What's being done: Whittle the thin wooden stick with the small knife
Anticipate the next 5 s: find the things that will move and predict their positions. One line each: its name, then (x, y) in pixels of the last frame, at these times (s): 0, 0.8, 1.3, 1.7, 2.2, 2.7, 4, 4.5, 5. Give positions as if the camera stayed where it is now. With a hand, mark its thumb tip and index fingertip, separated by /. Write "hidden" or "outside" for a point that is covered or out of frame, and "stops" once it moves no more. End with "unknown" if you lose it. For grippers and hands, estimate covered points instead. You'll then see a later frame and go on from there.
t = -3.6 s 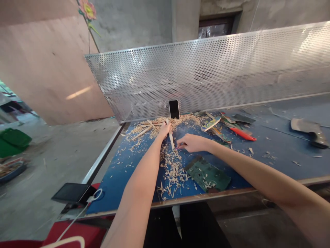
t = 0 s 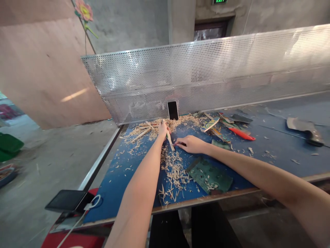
small knife: (180, 143) (179, 144) (179, 143) (178, 140) (177, 139) (177, 144) (188, 160) (185, 132) (176, 140)
dark green sheet: (209, 176) (209, 176) (209, 176) (209, 176) (209, 176) (209, 176) (212, 180) (193, 152) (193, 152)
right hand: (177, 145)/(175, 147) (176, 146)/(175, 147) (178, 145)/(170, 145) (177, 141)/(171, 138) (176, 140)/(172, 141) (177, 145)/(176, 146) (197, 174)/(195, 167) (182, 137)/(182, 135) (176, 141)/(174, 140)

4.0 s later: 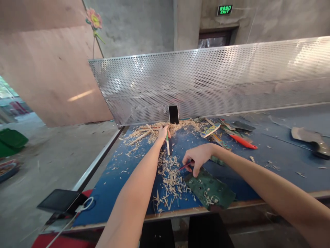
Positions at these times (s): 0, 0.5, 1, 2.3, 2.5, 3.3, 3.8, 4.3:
small knife: (186, 165) (184, 136) (175, 144) (176, 146) (175, 142) (175, 142) (174, 149) (175, 142)
dark green sheet: (209, 189) (190, 158) stops
right hand: (194, 181)/(193, 173) (181, 141)/(181, 140) (175, 145)/(173, 144) (175, 148)/(176, 150) (176, 146)/(172, 144) (175, 144)/(173, 144) (174, 152)/(175, 151) (174, 146)/(174, 145)

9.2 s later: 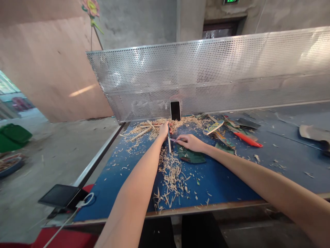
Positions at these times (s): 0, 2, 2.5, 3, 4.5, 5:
right hand: (176, 142)/(175, 143) (176, 143)/(174, 143) (176, 144)/(175, 144) (178, 149)/(176, 150) stops

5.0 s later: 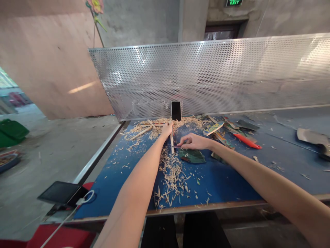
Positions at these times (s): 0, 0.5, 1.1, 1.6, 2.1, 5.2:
left hand: (173, 122)/(174, 126) (173, 122)/(174, 126) (172, 122)/(174, 126) (172, 122)/(174, 126) (172, 121)/(173, 126) (165, 118)/(173, 121)

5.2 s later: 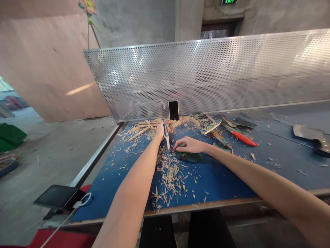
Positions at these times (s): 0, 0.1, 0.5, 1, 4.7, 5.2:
small knife: (175, 149) (175, 142) (176, 137) stops
left hand: (162, 118)/(170, 121) (163, 118)/(170, 121) (162, 120)/(168, 121) (168, 116)/(167, 122) (168, 119)/(163, 122) (166, 117)/(164, 123)
right hand: (174, 151)/(174, 151) (173, 147)/(172, 145) (173, 140)/(172, 138) stops

